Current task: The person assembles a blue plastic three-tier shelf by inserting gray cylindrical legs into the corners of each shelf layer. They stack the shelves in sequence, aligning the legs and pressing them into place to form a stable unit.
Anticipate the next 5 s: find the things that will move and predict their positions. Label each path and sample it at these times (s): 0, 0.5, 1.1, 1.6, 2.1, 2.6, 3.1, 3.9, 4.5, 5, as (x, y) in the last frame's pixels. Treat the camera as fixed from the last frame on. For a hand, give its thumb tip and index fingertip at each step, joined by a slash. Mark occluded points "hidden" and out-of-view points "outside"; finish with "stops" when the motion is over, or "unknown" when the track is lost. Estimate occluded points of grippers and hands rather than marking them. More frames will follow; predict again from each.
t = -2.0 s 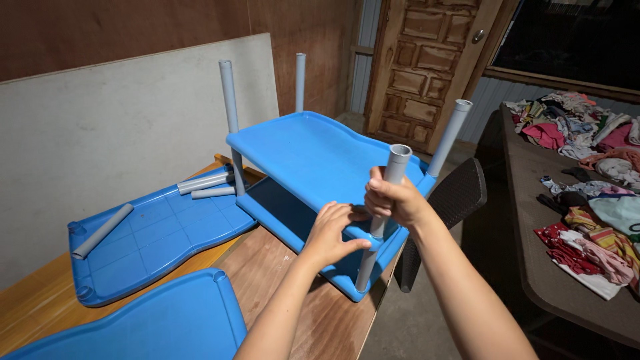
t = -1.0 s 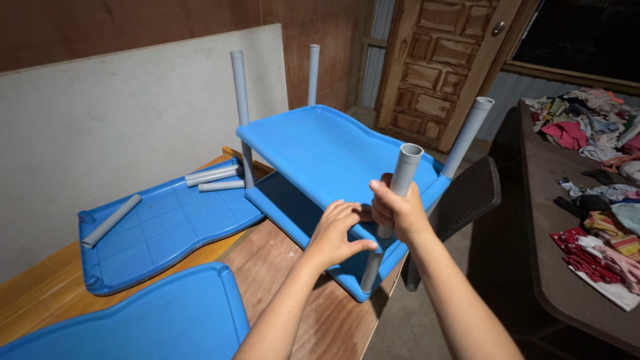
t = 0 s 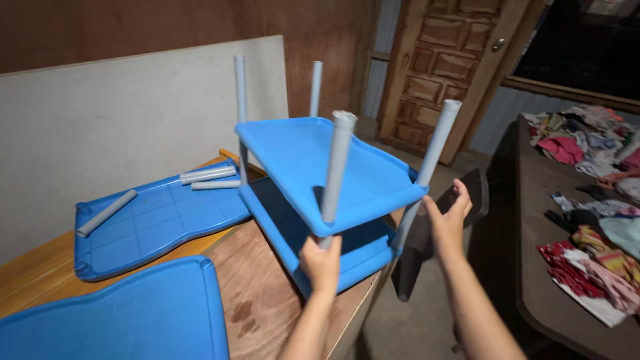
blue shelf unit with gray legs: (325, 195) (345, 186) (316, 219) (267, 232) (273, 241) (259, 237) (267, 242) (261, 250) (274, 250) (269, 263)
blue plastic shelf tray: (125, 315) (125, 315) (125, 315) outside outside outside outside outside outside outside
gray cylindrical leg: (336, 168) (245, 156) (196, 139) (98, 153) (109, 147) (94, 148) (90, 182) (65, 189) (90, 178) (107, 187)
left hand: (338, 232)/(327, 233) (294, 245)/(290, 244) (228, 238)/(225, 221) (123, 345)/(117, 326) outside outside outside outside outside outside
right hand: (426, 197)/(453, 178) (416, 217)/(407, 205) (336, 274)/(341, 273) (275, 290)/(279, 286) (276, 300)/(297, 287) (272, 289)/(281, 291) (275, 309)/(286, 299) (245, 309)/(262, 312) (265, 332)/(269, 314) (450, 322)/(428, 276)

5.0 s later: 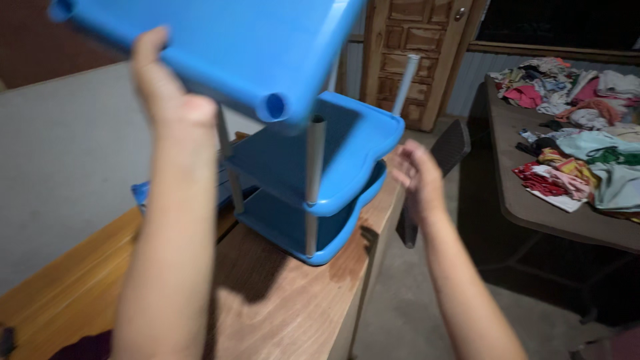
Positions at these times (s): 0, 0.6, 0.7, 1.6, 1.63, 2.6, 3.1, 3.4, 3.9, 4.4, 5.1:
blue shelf unit with gray legs: (315, 175) (315, 175) (315, 175) (304, 140) (302, 137) (291, 132) (294, 133) (315, 137) (318, 179) (306, 175) (321, 173)
blue plastic shelf tray: (230, 40) (570, 106) (580, 123) (529, 151) (527, 151) (503, 151) (474, 157) (483, 161) (499, 156) (515, 155) (487, 152)
gray cylindrical leg: (223, 135) (223, 135) (223, 135) (230, 107) (230, 107) hidden hidden (232, 104) (211, 116) (191, 121) (202, 115)
left hand: (162, 29)/(160, 16) (438, 137)/(436, 133) (413, 173)/(400, 163) (332, 193)/(325, 172) (330, 189)/(323, 170) (279, 162)/(279, 151) (285, 168)/(276, 162) (316, 207)/(304, 190) (327, 264)/(320, 241) (326, 252)/(316, 232) (338, 235)/(331, 233)
right hand: (419, 150)/(407, 143) (571, 156)/(563, 140) (572, 176)/(564, 164) (511, 191)/(504, 186) (509, 191)/(502, 186) (490, 190)/(487, 183) (466, 193)/(460, 186) (474, 195)/(470, 190) (488, 190)/(489, 185) (503, 178)/(508, 172) (480, 173)/(484, 167)

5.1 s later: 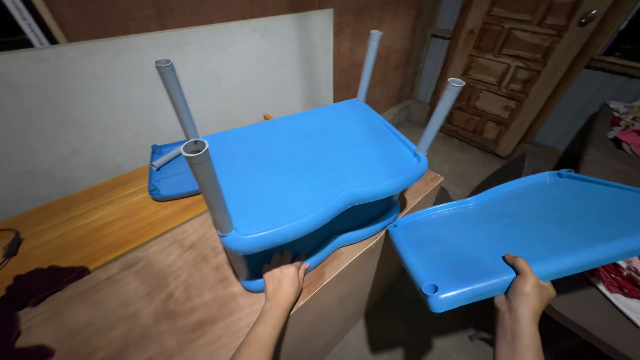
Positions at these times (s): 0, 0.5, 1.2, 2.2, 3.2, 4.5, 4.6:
blue shelf unit with gray legs: (310, 190) (312, 184) (309, 186) (303, 191) (258, 234) (210, 227) (211, 227)
blue plastic shelf tray: (520, 235) (515, 247) (508, 280) (577, 184) (367, 46) (317, 66) (321, 74)
gray cylindrical leg: (177, 100) (188, 101) (189, 111) (188, 105) (172, 113) stops
left hand: (307, 265)/(303, 260) (310, 279)/(301, 243) (309, 280)/(303, 245) (323, 277)/(322, 246) (160, 145)/(167, 120) (206, 184)/(216, 156) (204, 185)/(216, 160)
right hand: (510, 255)/(521, 248) (516, 265)/(529, 256) (518, 303)/(536, 297) outside (427, 65)/(434, 69) (341, 81)/(352, 70) (345, 86)/(356, 76)

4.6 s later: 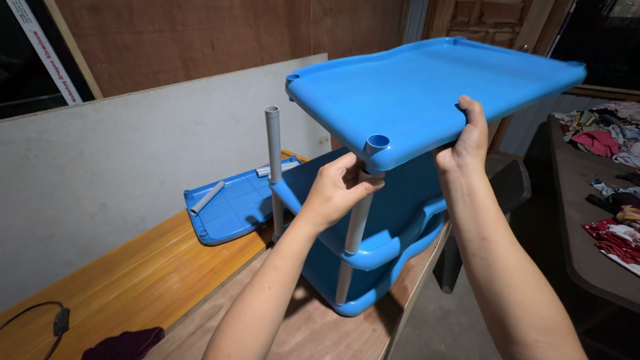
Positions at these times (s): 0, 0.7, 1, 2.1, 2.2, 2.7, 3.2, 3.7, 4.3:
blue shelf unit with gray legs: (355, 230) (356, 236) (356, 236) (359, 228) (361, 227) (359, 228) (361, 231) (362, 235) (388, 201)
blue plastic shelf tray: (430, 93) (409, 108) (408, 117) (393, 137) (393, 134) (396, 121) (397, 118) (399, 125) (389, 114)
gray cylindrical leg: (274, 143) (274, 143) (274, 143) (274, 143) (274, 143) (274, 143) (274, 143) (274, 143) (275, 100)
left hand: (376, 186)/(378, 165) (371, 170)/(374, 167) (370, 170)/(375, 166) (374, 175)/(375, 174) (377, 176)/(377, 173) (374, 177)/(374, 169) (379, 188)/(373, 166) (379, 168)/(365, 175) (290, 136)/(300, 154)
right hand: (465, 98)/(455, 92) (447, 118)/(438, 115) (443, 114)/(435, 114) (374, 153)/(368, 140) (374, 159)/(369, 142) (369, 172)/(377, 152) (372, 180)/(379, 166) (433, 181)/(432, 143) (510, 163)/(518, 138)

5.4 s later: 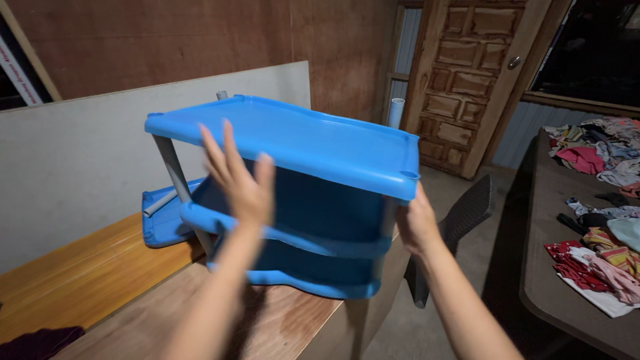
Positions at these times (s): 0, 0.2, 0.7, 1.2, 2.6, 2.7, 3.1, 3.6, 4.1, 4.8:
blue shelf unit with gray legs: (295, 225) (273, 225) (266, 228) (273, 228) (273, 227) (274, 227) (275, 228) (275, 234) (276, 232) (292, 240)
blue plastic shelf tray: (295, 140) (283, 148) (293, 140) (288, 123) (288, 129) (288, 128) (290, 129) (282, 131) (296, 134) (313, 132)
left hand: (264, 156)/(219, 127) (324, 181)/(320, 171) (326, 172)/(331, 167) (327, 153)/(330, 158) (328, 166)/(331, 164) (327, 166)/(331, 164) (329, 172)/(332, 166) (325, 187)/(300, 207) (391, 203)/(379, 193) (389, 165)/(371, 175)
right hand: (403, 182)/(393, 171) (387, 194)/(382, 174) (375, 203)/(368, 189) (359, 203)/(351, 198) (353, 211)/(352, 199) (352, 211)/(351, 201) (345, 210)/(349, 205) (339, 208)/(347, 219) (342, 218)/(346, 222) (339, 212)/(345, 221)

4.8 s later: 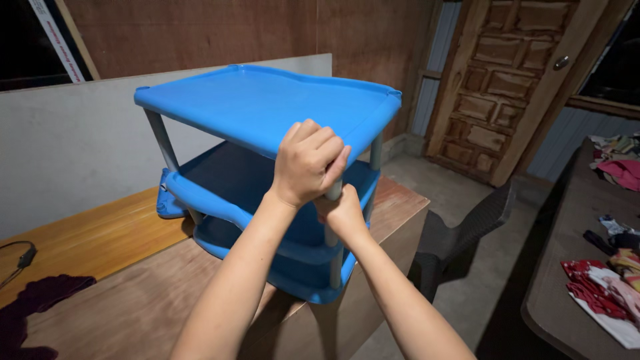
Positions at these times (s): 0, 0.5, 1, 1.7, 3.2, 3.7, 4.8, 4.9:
blue shelf unit with gray legs: (265, 215) (278, 217) (286, 213) (276, 211) (211, 200) (205, 199) (213, 206) (217, 207)
blue plastic shelf tray: (275, 108) (282, 106) (291, 113) (287, 106) (220, 95) (214, 100) (186, 95) (192, 94)
left hand: (349, 147)/(332, 155) (350, 166)/(339, 164) (318, 121)/(288, 68) (339, 180)/(285, 130) (148, 139)/(113, 89) (152, 140)/(119, 98) (227, 140)/(217, 110) (229, 137)/(220, 107)
right hand: (314, 195)/(319, 204) (314, 196)/(319, 206) (318, 191)/(324, 205) (309, 191)/(303, 185) (269, 157)/(275, 166) (242, 170)/(250, 174) (253, 166)/(261, 176) (254, 165)/(262, 176)

